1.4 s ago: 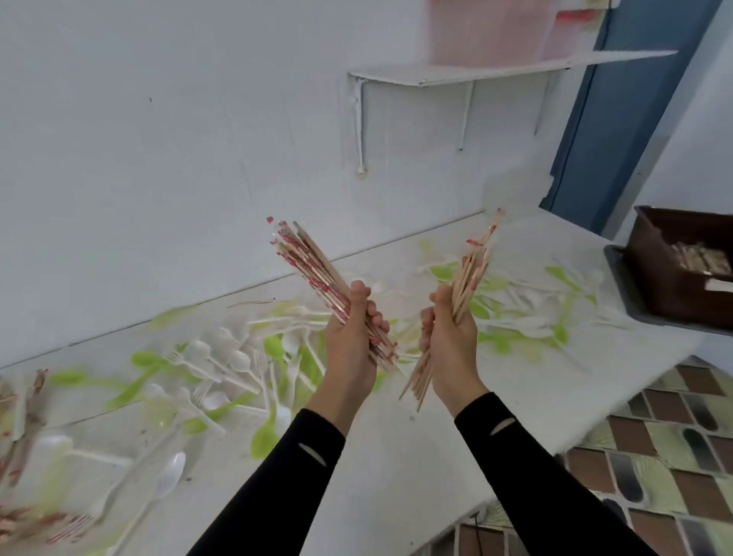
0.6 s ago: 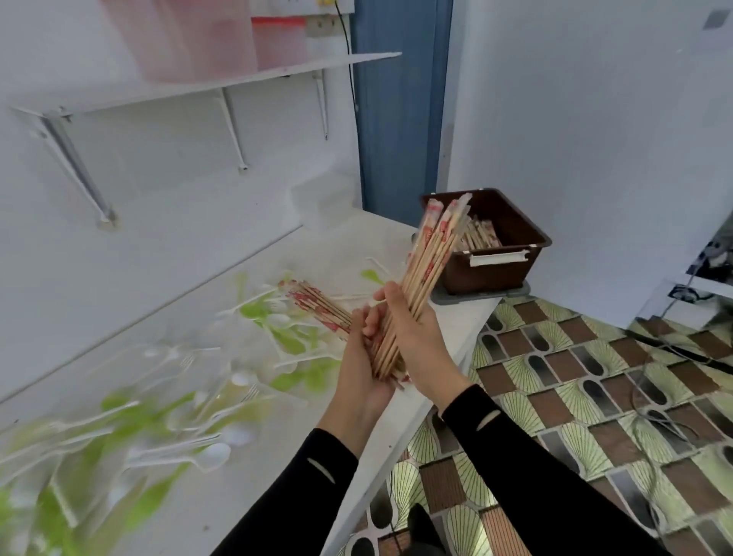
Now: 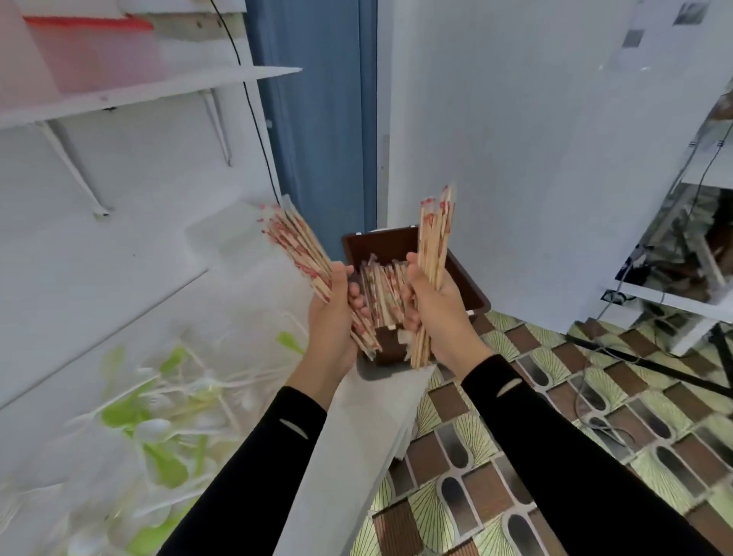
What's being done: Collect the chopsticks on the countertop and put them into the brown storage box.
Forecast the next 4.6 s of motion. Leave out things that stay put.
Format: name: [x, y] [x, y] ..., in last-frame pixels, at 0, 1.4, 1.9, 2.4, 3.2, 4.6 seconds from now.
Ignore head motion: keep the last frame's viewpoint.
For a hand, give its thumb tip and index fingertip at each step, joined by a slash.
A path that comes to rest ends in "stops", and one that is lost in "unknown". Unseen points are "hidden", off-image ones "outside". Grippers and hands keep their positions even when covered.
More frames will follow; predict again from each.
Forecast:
bundle of wrapped chopsticks: [321, 275] [380, 280] [383, 276] [386, 276] [379, 279] hidden
bundle of wrapped chopsticks: [429, 273] [412, 277] [413, 280] [414, 279] [415, 281] hidden
left hand: [342, 265]/[356, 276] [392, 304]/[388, 285] [394, 290]/[390, 279] [412, 301]/[398, 290] [389, 301]/[378, 288] unknown
right hand: [410, 262]/[405, 258] [412, 285]/[418, 282] [416, 286]/[422, 282] [414, 289]/[420, 284] [427, 293]/[426, 289] unknown

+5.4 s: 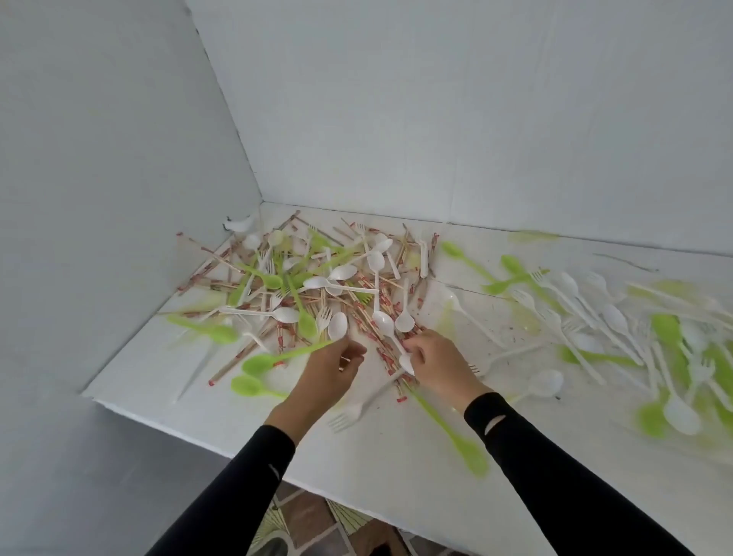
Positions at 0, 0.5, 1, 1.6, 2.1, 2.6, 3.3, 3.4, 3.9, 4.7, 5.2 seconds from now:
bundle of wrapped chopsticks: hidden hidden hidden [344, 205] [356, 250] [335, 224] [391, 262] [392, 288] [407, 315] [386, 262] [400, 232]
bundle of wrapped chopsticks: hidden hidden hidden [396, 307] [395, 310] [397, 302] [442, 262] [455, 270] [470, 270] [446, 266] [453, 256]
left hand: [356, 360]/[363, 356] [376, 339]/[390, 335] [355, 325]/[377, 319] [351, 226]/[357, 220] [372, 269]/[370, 269] [347, 235]/[351, 241] [398, 274]/[384, 290] [404, 295]/[390, 309] [395, 312]/[402, 311] [383, 282]/[378, 269] [390, 241]/[378, 247]
right hand: [416, 353]/[411, 359] [408, 334]/[415, 322] [399, 321]/[422, 303] [400, 320]/[410, 309] [404, 318]/[409, 323] [407, 314]/[413, 311] [425, 259]/[425, 288] [437, 274]/[428, 288] [457, 252]/[457, 262] [431, 277]/[445, 281] [442, 266]/[445, 273]

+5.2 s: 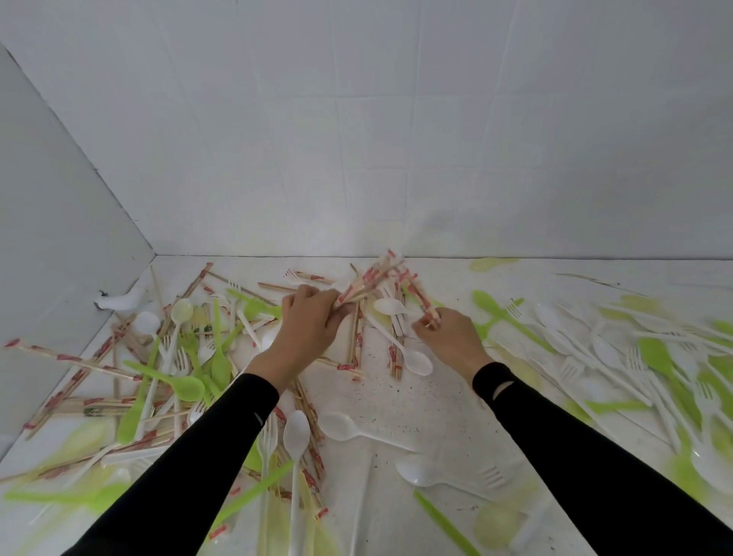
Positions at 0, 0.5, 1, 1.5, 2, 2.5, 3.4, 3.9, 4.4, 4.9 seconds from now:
bundle of wrapped chopsticks: [357, 289] [306, 264] [326, 276] [356, 306] [359, 346] [338, 394] [289, 381] [458, 346] outside outside
bundle of wrapped chopsticks: [427, 310] [453, 316] [416, 315] [392, 303] [423, 318] [408, 321] [412, 310] [662, 306] outside outside
left hand: [347, 304]/[332, 312] [328, 272]/[324, 273] [344, 285]/[337, 293] [362, 335]/[347, 330] [382, 325]/[380, 329] [369, 396]/[385, 393] [312, 357]/[324, 363] [481, 329]/[482, 328] outside outside
right hand: [416, 323]/[421, 332] [441, 330]/[445, 330] [410, 322]/[429, 329] [404, 321]/[412, 313] [419, 331]/[432, 341] [434, 340]/[430, 341] [417, 331]/[425, 330] [629, 299]/[643, 323] outside outside

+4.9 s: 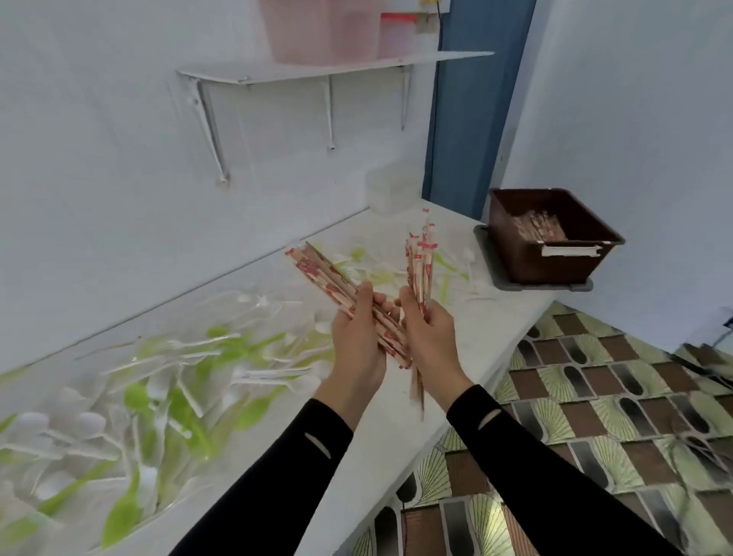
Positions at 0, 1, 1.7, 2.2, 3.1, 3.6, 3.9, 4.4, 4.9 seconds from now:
bundle of wrapped chopsticks: [349, 304] [492, 196] [524, 219] [520, 218] hidden hidden hidden hidden hidden
bundle of wrapped chopsticks: [420, 300] [585, 190] [553, 218] [549, 219] hidden hidden hidden hidden hidden
left hand: [371, 285]/[377, 299] [509, 180]/[516, 176] [548, 228]/[544, 226] [541, 235]/[522, 206] [450, 245]/[465, 236] [116, 480]/[142, 452] outside unknown
right hand: [404, 288]/[395, 309] [568, 181]/[557, 191] [548, 216]/[546, 231] [550, 227]/[552, 222] [488, 244]/[473, 249] [237, 429]/[223, 441] outside outside outside

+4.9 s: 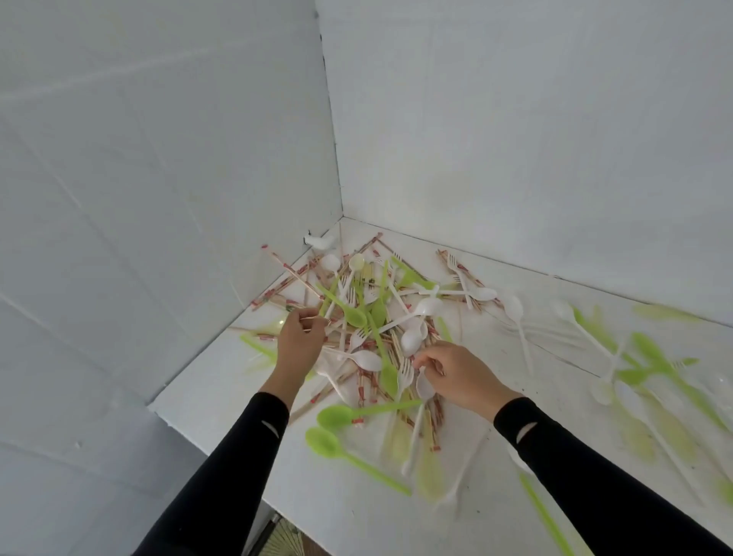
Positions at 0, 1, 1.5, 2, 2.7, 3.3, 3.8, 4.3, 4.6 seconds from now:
bundle of wrapped chopsticks: hidden [371, 231] [375, 243] [381, 208] [299, 236] [326, 275] [332, 259] [333, 257] [345, 251]
small bunch of wrapped chopsticks: hidden [458, 271] [433, 276] [451, 275] [443, 268] [460, 259] [475, 274] [511, 268] [513, 255]
left hand: [318, 318]/[317, 314] [366, 243]/[361, 247] [366, 255]/[358, 254] [373, 220]/[373, 220] [302, 246]/[297, 258] [313, 285]/[313, 290] [327, 256]/[329, 262] [325, 261]/[330, 269] [336, 261]/[340, 269]
right hand: [427, 361]/[415, 366] [467, 275]/[473, 281] [440, 284]/[441, 281] [449, 285]/[452, 285] [444, 280]/[446, 288] [475, 277]/[466, 268] [485, 278]/[481, 287] [520, 268]/[520, 278] [517, 251]/[497, 236]

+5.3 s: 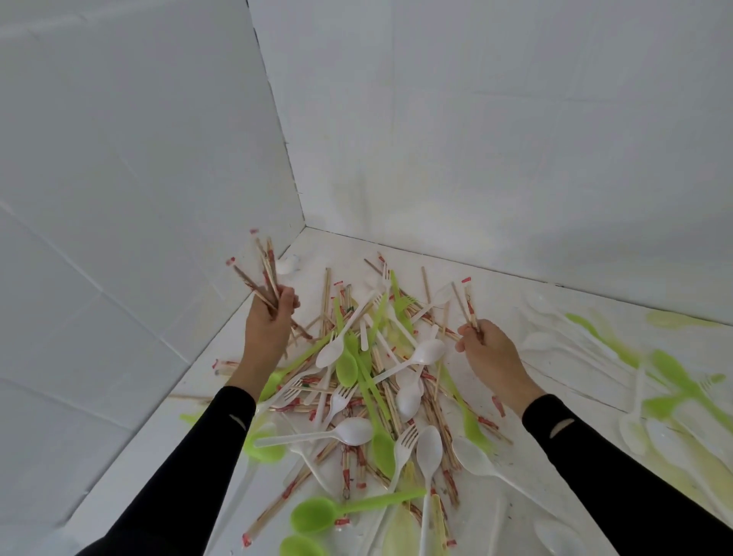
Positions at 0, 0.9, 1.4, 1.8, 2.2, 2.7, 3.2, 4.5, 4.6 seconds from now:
bundle of wrapped chopsticks: [269, 289] [296, 315] [284, 246] [295, 317] [328, 405] [329, 431] [334, 417] [364, 356] [359, 344]
small bunch of wrapped chopsticks: [474, 327] [454, 314] [467, 320] [492, 310] [506, 402] [390, 468] [454, 451] [572, 430] [578, 436]
left hand: [287, 289]/[291, 294] [287, 330]/[281, 338] [286, 268]/[292, 269] [302, 338]/[285, 359] [323, 435]/[313, 444] [320, 461]/[317, 446] [309, 448]/[322, 426] [377, 366]/[386, 359] [378, 358]/[386, 354]
right hand: [465, 328]/[459, 337] [454, 323]/[465, 335] [471, 328]/[480, 339] [489, 319]/[491, 329] [479, 383]/[473, 387] [397, 476]/[399, 481] [452, 458]/[439, 432] [522, 395]/[549, 416] [524, 406]/[560, 421]

